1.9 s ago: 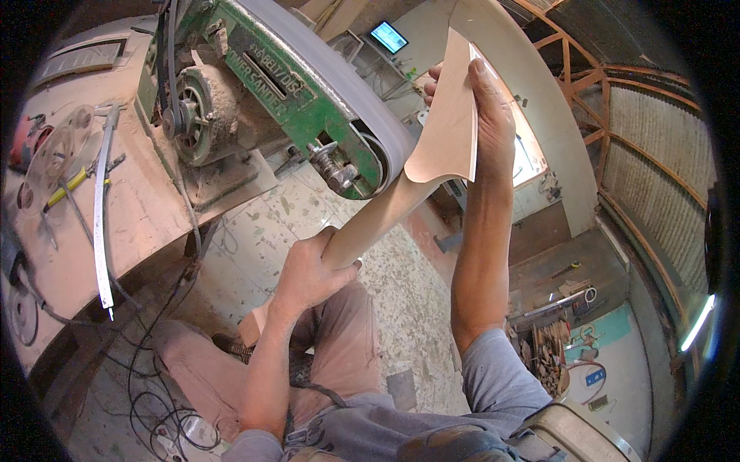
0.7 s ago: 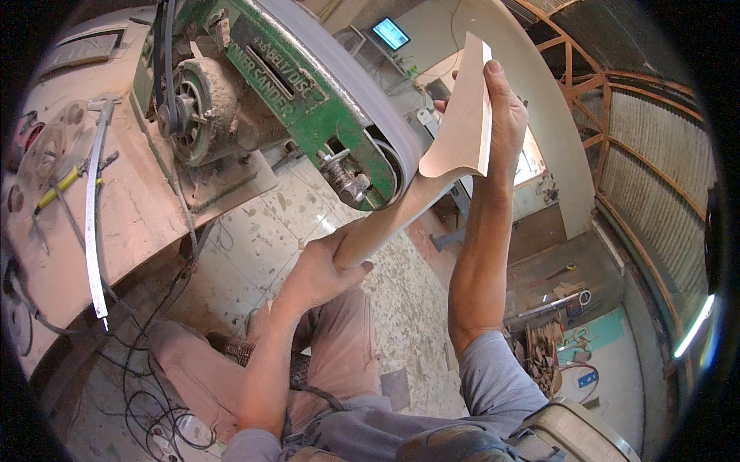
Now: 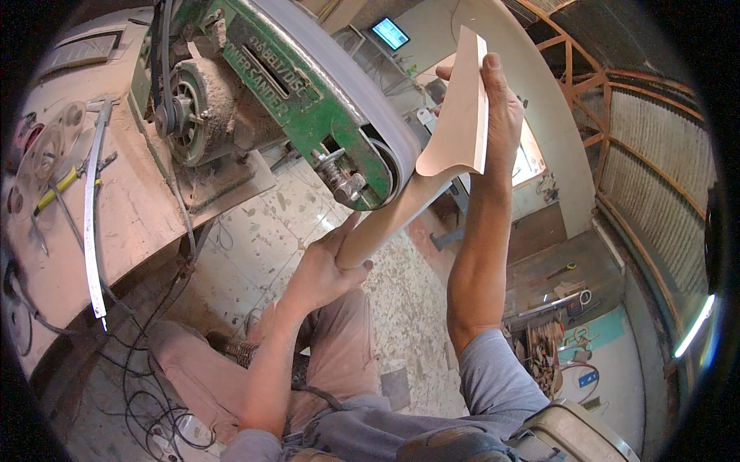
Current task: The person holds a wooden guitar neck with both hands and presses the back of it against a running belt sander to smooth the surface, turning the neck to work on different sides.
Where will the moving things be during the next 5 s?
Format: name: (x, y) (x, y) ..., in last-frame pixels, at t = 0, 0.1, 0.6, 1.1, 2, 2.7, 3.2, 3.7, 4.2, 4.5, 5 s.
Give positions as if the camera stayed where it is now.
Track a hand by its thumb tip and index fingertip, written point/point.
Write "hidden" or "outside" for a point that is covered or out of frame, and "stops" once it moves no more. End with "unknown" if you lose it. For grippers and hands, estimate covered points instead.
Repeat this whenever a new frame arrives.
wooden guitar neck: (387, 219) (389, 217) (387, 216) (394, 217) (390, 224) (395, 215) (399, 223) (387, 217) (386, 224) (389, 223) (378, 231)
left hand: (367, 267)/(353, 215) (371, 268)/(358, 215) (374, 265)/(369, 241) (380, 261)/(383, 249) (378, 260)/(354, 227) (383, 257)/(378, 243) (384, 264)/(388, 250) (380, 254)/(362, 229) (371, 258)/(348, 233) (373, 258)/(351, 233) (357, 261)/(338, 235)
right hand: (502, 58)/(450, 74) (504, 62)/(452, 81) (499, 68)/(474, 77) (490, 69)/(475, 83) (489, 73)/(446, 76) (488, 64)/(466, 86) (485, 74)/(479, 97) (487, 64)/(452, 74) (491, 76)/(441, 62) (491, 74)/(442, 60) (489, 96)/(437, 79)

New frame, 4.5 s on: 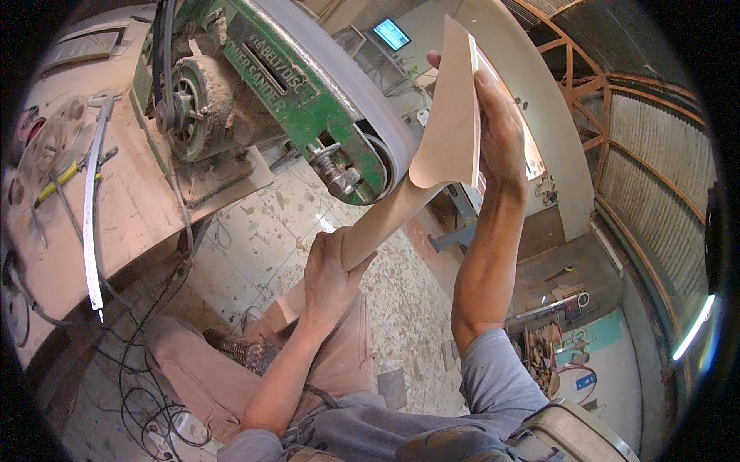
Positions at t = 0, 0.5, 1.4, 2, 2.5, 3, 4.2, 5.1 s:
wooden guitar neck: (384, 219) (373, 227) (391, 214) (388, 228) (443, 225) (506, 258) (474, 188) (453, 133)
left hand: (368, 255)/(347, 230) (352, 258)/(333, 232) (382, 256)/(372, 247) (370, 258)/(385, 255) (420, 274)/(409, 242) (488, 227)/(531, 210) (412, 276)/(381, 262) (409, 249)/(386, 232)
right hand: (485, 71)/(437, 58) (483, 92)/(432, 76) (481, 69)/(457, 90) (476, 91)/(482, 115) (458, 221)/(442, 201) (493, 257)/(466, 261) (558, 152)/(532, 108) (552, 52)/(486, 32)

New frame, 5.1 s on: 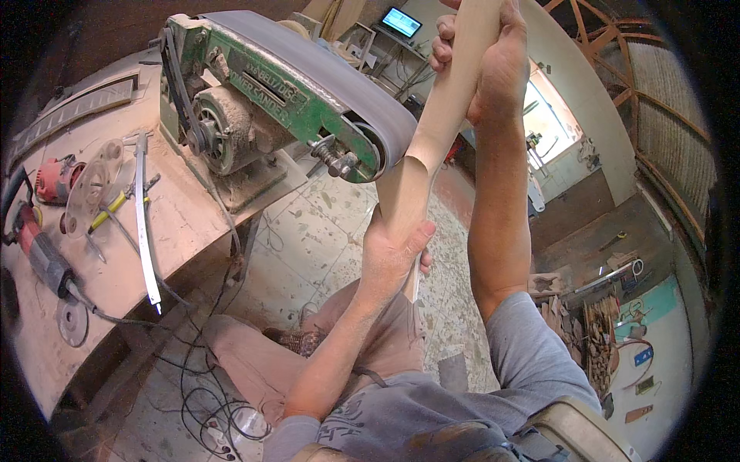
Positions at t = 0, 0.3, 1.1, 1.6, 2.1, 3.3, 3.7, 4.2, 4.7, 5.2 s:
wooden guitar neck: (446, 106) (444, 103) (425, 101) (431, 101) (419, 102) (498, 161) (538, 212) (561, 203) (449, 193) (407, 200)
left hand: (431, 222)/(411, 210) (429, 222)/(412, 213) (415, 213)/(424, 208) (424, 214)/(421, 215) (404, 208)/(428, 210) (447, 254)/(415, 244) (500, 232)/(495, 213) (620, 128)/(628, 129) (408, 267)/(396, 242) (341, 263)/(338, 247)
right hand: (516, 4)/(450, 4) outside/(436, 4) outside/(409, 13) outside/(413, 10) outside/(402, 23) (557, 101)/(532, 92) (546, 198)/(527, 199) (534, 196)/(515, 167) (536, 191)/(490, 152) (514, 84)/(481, 57)

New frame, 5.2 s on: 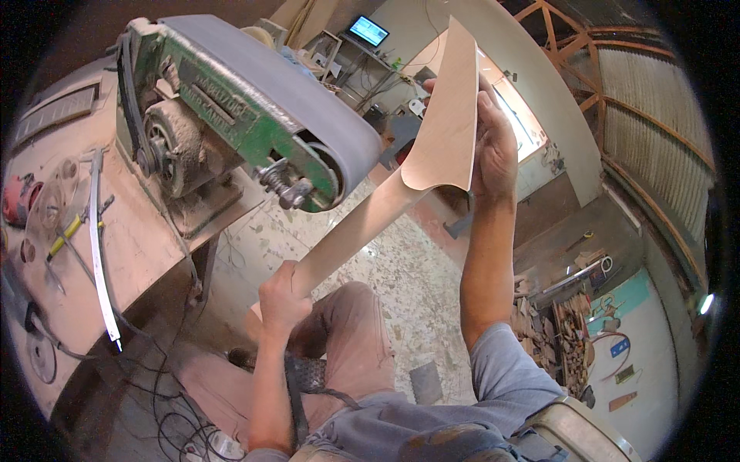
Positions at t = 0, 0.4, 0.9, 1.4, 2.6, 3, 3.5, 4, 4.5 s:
wooden guitar neck: (368, 221) (344, 229) (345, 226) (348, 225) (353, 227) (354, 227) stops
left hand: (301, 285)/(297, 268) (289, 290)/(285, 274) (293, 292)/(295, 271) (298, 290)/(304, 265) (305, 286)/(306, 267) (309, 287)/(311, 262) (329, 293)/(330, 270) (329, 292)/(328, 271) (339, 293)/(319, 272)
right hand: (487, 96)/(451, 66) (451, 89)/(418, 66) (454, 75)/(427, 60) (455, 65)/(431, 61) (458, 68)/(427, 64) (451, 61)/(421, 58) (438, 52)/(421, 71) (433, 53)/(418, 69) (436, 63)/(407, 71)

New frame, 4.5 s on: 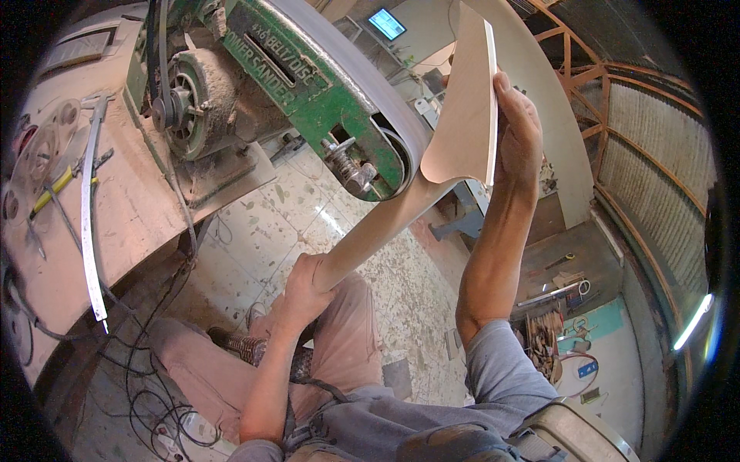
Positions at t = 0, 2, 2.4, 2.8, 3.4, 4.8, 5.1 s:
wooden guitar neck: (383, 223) (388, 220) (387, 219) (388, 216) (397, 221) (443, 247) (443, 236)
left hand: (341, 284)/(324, 259) (352, 290)/(334, 259) (346, 286)/(332, 255) (349, 287)/(345, 261) (358, 293)/(350, 271) (373, 298)/(372, 268) (385, 298)/(373, 275)
right hand: (500, 79)/(466, 78) (493, 67)/(454, 70) (498, 68)/(448, 57) (490, 61)/(460, 67) (487, 72)/(482, 89) (495, 241)/(470, 209) (470, 232)/(450, 221)

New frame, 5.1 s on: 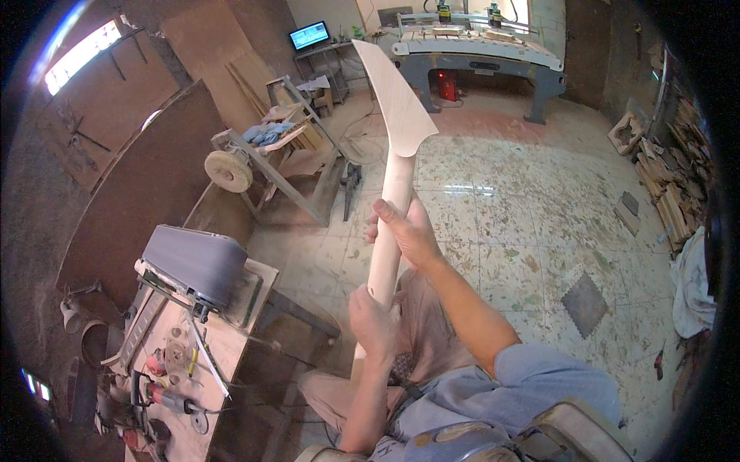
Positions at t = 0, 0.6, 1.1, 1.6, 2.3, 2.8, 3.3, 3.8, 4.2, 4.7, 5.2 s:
wooden guitar neck: (394, 208) (439, 147) (375, 176) (255, 198) (212, 220) (208, 224) (208, 229) (214, 230) (234, 198) (221, 216) (214, 229)
left hand: (402, 294)/(371, 287) (346, 216)/(315, 170) (355, 262)/(322, 257) (341, 288)/(322, 288) (293, 303)/(300, 293) (285, 308)/(294, 293) (283, 308)/(299, 293) (278, 306)/(311, 277) (308, 282)/(312, 272) (306, 290)/(297, 287) (292, 301)/(311, 273)
right hand: (381, 197)/(382, 192) (433, 178)/(437, 163) (383, 159)/(362, 122) (201, 100)/(193, 103) (149, 136)/(156, 143) (147, 148)/(158, 148) (148, 158)/(170, 178) (145, 184)/(166, 173) (185, 126)/(188, 133) (164, 136)/(163, 145) (137, 182)/(155, 183)

